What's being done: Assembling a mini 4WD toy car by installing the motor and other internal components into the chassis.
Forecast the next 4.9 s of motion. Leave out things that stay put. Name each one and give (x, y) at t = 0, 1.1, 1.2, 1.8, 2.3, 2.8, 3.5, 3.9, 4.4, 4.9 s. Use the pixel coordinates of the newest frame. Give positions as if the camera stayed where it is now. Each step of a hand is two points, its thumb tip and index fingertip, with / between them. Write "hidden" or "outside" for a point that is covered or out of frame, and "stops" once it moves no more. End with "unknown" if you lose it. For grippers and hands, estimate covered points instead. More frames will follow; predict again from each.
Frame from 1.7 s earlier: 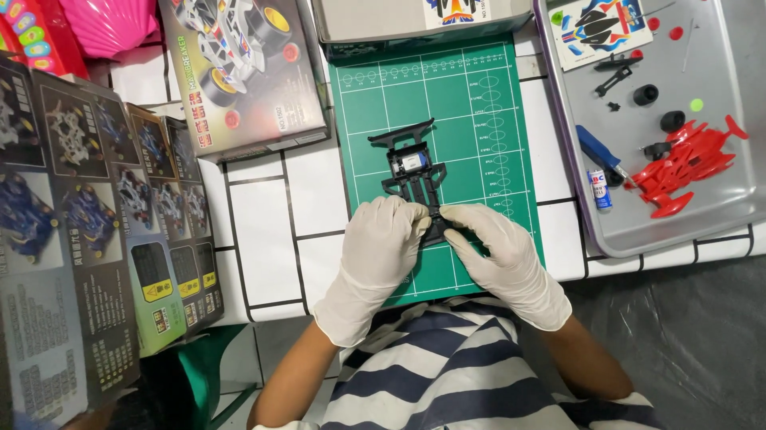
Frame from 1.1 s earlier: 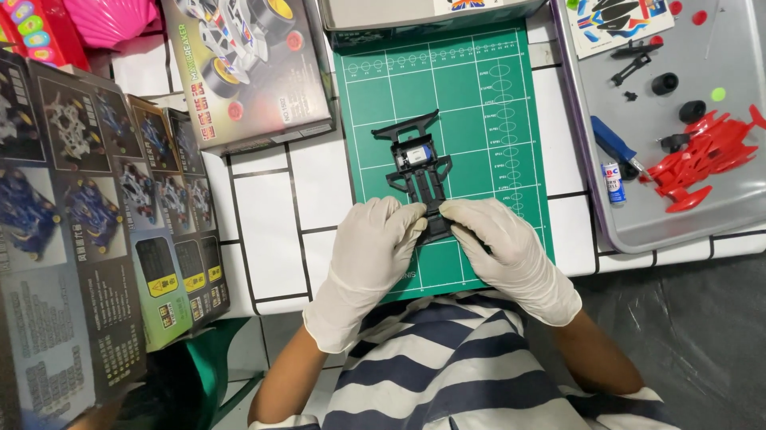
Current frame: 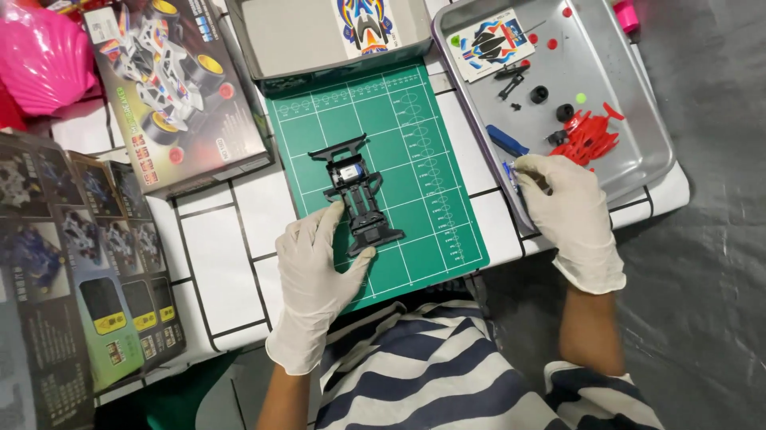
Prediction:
blue and white AA battery: (511, 174) (360, 186) (354, 185) (353, 203) (351, 207) (342, 204) stops
blue and white AA battery: hidden hidden hidden hidden hidden hidden hidden (506, 174) (508, 179) (450, 181)
left hand: (373, 247)/(341, 203) (398, 249)/(313, 189) (393, 245)/(311, 190) (391, 242)/(315, 190) (393, 245)/(317, 191) (395, 245)/(319, 191) (396, 251)/(309, 191) (390, 246)/(302, 193) (395, 252)/(295, 193) (393, 254)/(303, 191)
right hand: (521, 179)/(515, 164) (370, 199)/(359, 175) (363, 199)/(354, 175) (358, 207)/(356, 183) (363, 209)/(361, 192) (363, 211)/(358, 180) (426, 187)/(416, 179) (516, 188)/(494, 155) (521, 190)/(498, 166) (473, 178)/(468, 154)

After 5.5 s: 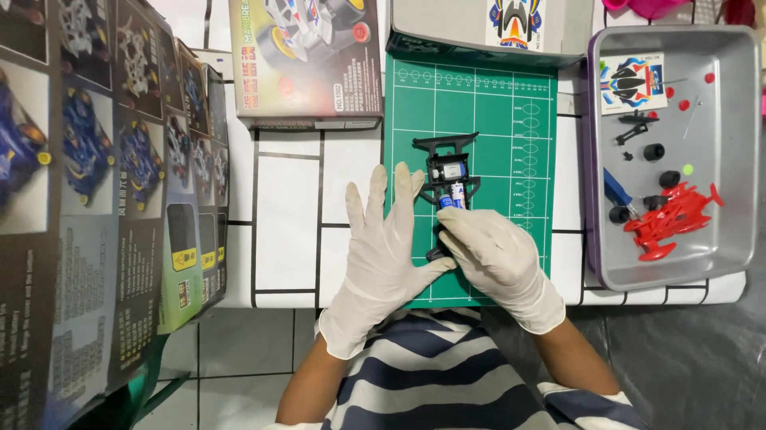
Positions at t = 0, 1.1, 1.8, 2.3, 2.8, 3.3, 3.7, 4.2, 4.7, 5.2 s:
black toy car chassis with motor: (449, 191) (451, 198) (449, 182) (440, 177) (436, 181) stops
blue and white AA battery: (446, 203) (486, 212) (486, 212) (472, 182) (464, 190) (461, 190) (457, 190) (459, 191) (457, 192) (463, 189)
left hand: (455, 264)/(418, 174) (458, 323)/(433, 193) (446, 180)/(439, 165) (437, 139)/(426, 167) (425, 148)/(415, 171) (420, 151)/(414, 172) (421, 149)/(414, 172) stops
right hand: (444, 231)/(445, 218) (434, 239)/(474, 166) (467, 214)/(475, 173) (452, 169)/(468, 148) (454, 169)/(460, 147) (453, 168)/(457, 151) (453, 169)/(455, 154) (455, 169)/(458, 154) (453, 169)/(455, 157) (445, 177)/(450, 158)

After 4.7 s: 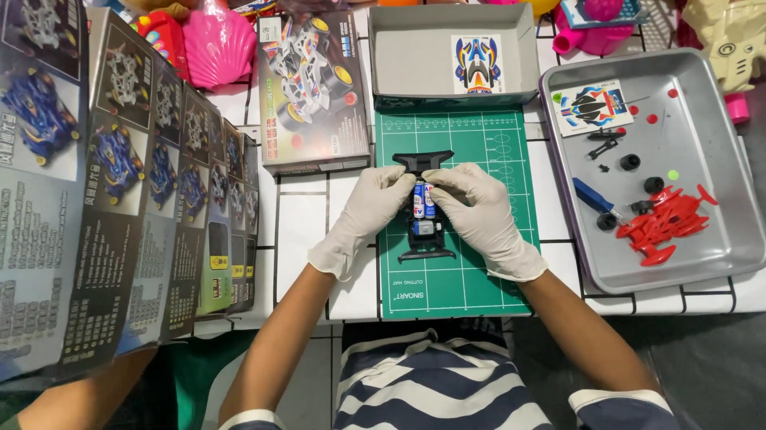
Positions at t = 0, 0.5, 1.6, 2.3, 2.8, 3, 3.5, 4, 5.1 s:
blue and white AA battery: (419, 201) (419, 201) hidden (601, 161) (577, 163) (574, 161) (581, 172) stops
blue and white AA battery: (429, 201) (431, 197) hidden (589, 170) (580, 175) (578, 172) (584, 183) stops
left hand: (411, 177)/(403, 195) (412, 174)/(404, 194) (404, 175)/(401, 189) (408, 180)/(390, 187) (411, 182)/(389, 197) (402, 184)/(378, 197) (399, 181)/(416, 180) (405, 178)/(418, 170) (412, 170)/(390, 196)
right hand: (430, 187)/(429, 176) (422, 193)/(422, 175) (412, 208)/(418, 206) (608, 169)/(614, 159) (585, 162)/(583, 167) (594, 169)/(586, 174) (466, 206)/(461, 190) (435, 210)/(428, 185) (613, 174)/(597, 170)

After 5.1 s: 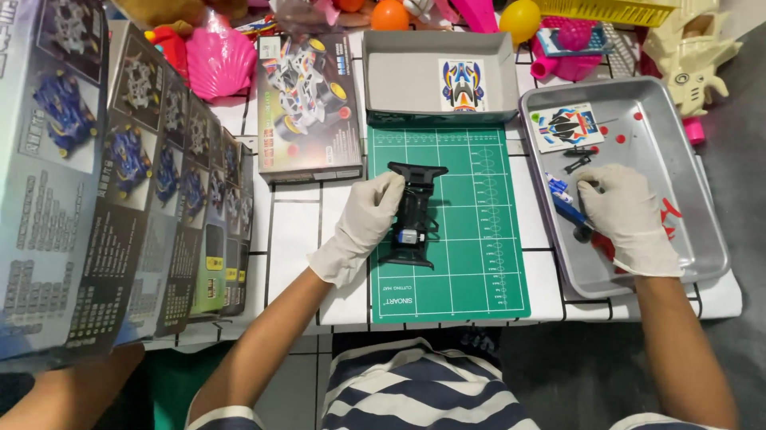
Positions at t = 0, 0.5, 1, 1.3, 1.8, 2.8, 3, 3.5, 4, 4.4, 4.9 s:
black toy car chassis with motor: (413, 215) (406, 214) (408, 214) (411, 218) (412, 223) (414, 220) (413, 215) (414, 214) (420, 215) (423, 217) (427, 207)
tiny black switch piece: hidden hidden hidden (476, 177) (424, 192) hidden hidden hidden hidden hidden hidden
left hand: (402, 180)/(381, 204) (400, 181)/(371, 203) (398, 183)/(373, 202) (398, 190)/(405, 191) (401, 192)/(408, 191) (402, 190)/(409, 184) (405, 187)/(407, 175) (410, 188)/(413, 173) (404, 189)/(413, 180) (412, 191)/(418, 182) (404, 180)/(415, 194)
right hand: (588, 188)/(573, 184) (573, 189)/(564, 185) (564, 164)/(561, 156) (480, 172)/(475, 165) (421, 194)/(423, 192) (435, 188)/(437, 183) (428, 199)/(437, 186) (422, 199)/(430, 165) (427, 192)/(431, 164) (420, 194)/(423, 162) (422, 186)/(423, 152)

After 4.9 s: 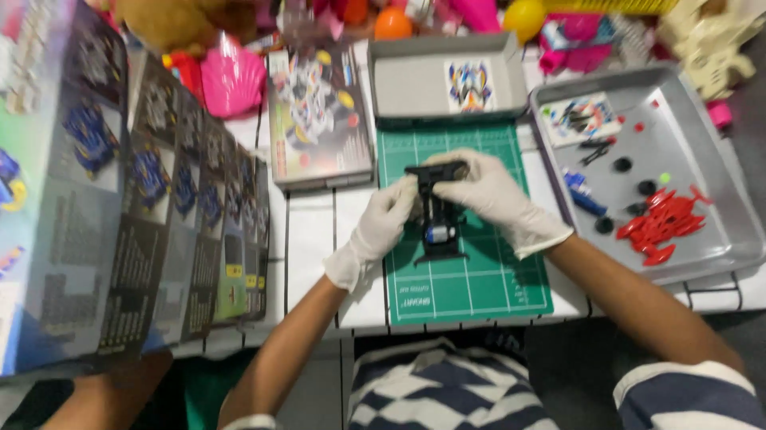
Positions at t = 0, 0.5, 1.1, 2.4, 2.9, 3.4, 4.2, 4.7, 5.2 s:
black toy car chassis with motor: (438, 211) (432, 220) (431, 225) (427, 225) (431, 226) (425, 221) (431, 223) (431, 223) (427, 217)
black plastic gear cover: (596, 143) (596, 143) (596, 143) (594, 135) (556, 156) (521, 168) (481, 180) (483, 191) (481, 201)
black slotted battery clip: (595, 154) (595, 154) (590, 165) (599, 198) stops
left hand: (414, 186)/(426, 199) (411, 193)/(419, 194) (413, 197)/(397, 221) (409, 196)/(415, 207) (410, 198)/(395, 222) (408, 201)/(413, 191) (411, 200)/(420, 189) (409, 202)/(416, 187) (410, 199)/(410, 177)
right hand: (431, 190)/(431, 157) (442, 191)/(441, 165) (603, 164)/(591, 152) (602, 140)/(590, 129) (564, 154)/(550, 148) (494, 181)/(466, 154) (495, 192)/(491, 184) (492, 200)/(482, 183) (496, 210)/(483, 201)

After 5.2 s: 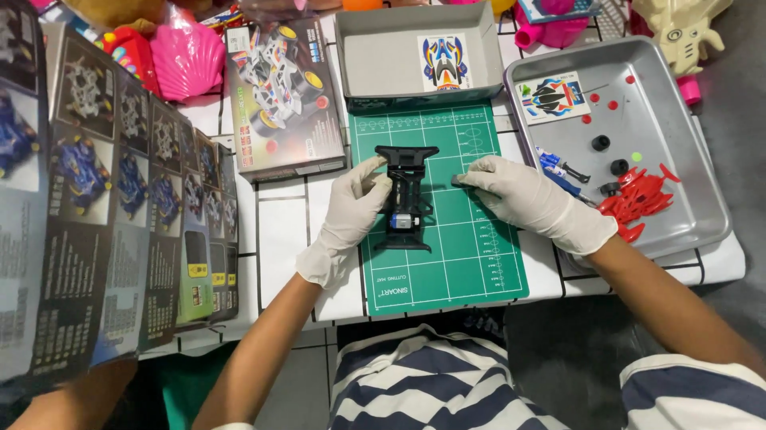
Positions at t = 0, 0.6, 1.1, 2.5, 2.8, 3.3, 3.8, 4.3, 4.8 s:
black toy car chassis with motor: (405, 198) (405, 201) (404, 205) (408, 214) (418, 226) (420, 235) (433, 235) (427, 210) (405, 191)
black plastic gear cover: (458, 180) (401, 173) (397, 175) hidden hidden hidden hidden hidden hidden
left hand: (387, 180)/(386, 157) (394, 183)/(395, 154) (393, 175)/(395, 166) (398, 216)/(400, 198) (405, 229)/(400, 205) (408, 235)/(410, 213) (417, 239)/(417, 221) (395, 210)/(400, 200) (382, 173)/(387, 171)
right hand: (474, 189)/(461, 180) (413, 180)/(407, 173) (411, 179)/(404, 173) (424, 200)/(413, 189) (428, 217)/(422, 204) (432, 230)/(430, 219) (438, 234)/(439, 226) (438, 191)/(445, 188) (513, 162)/(502, 149)

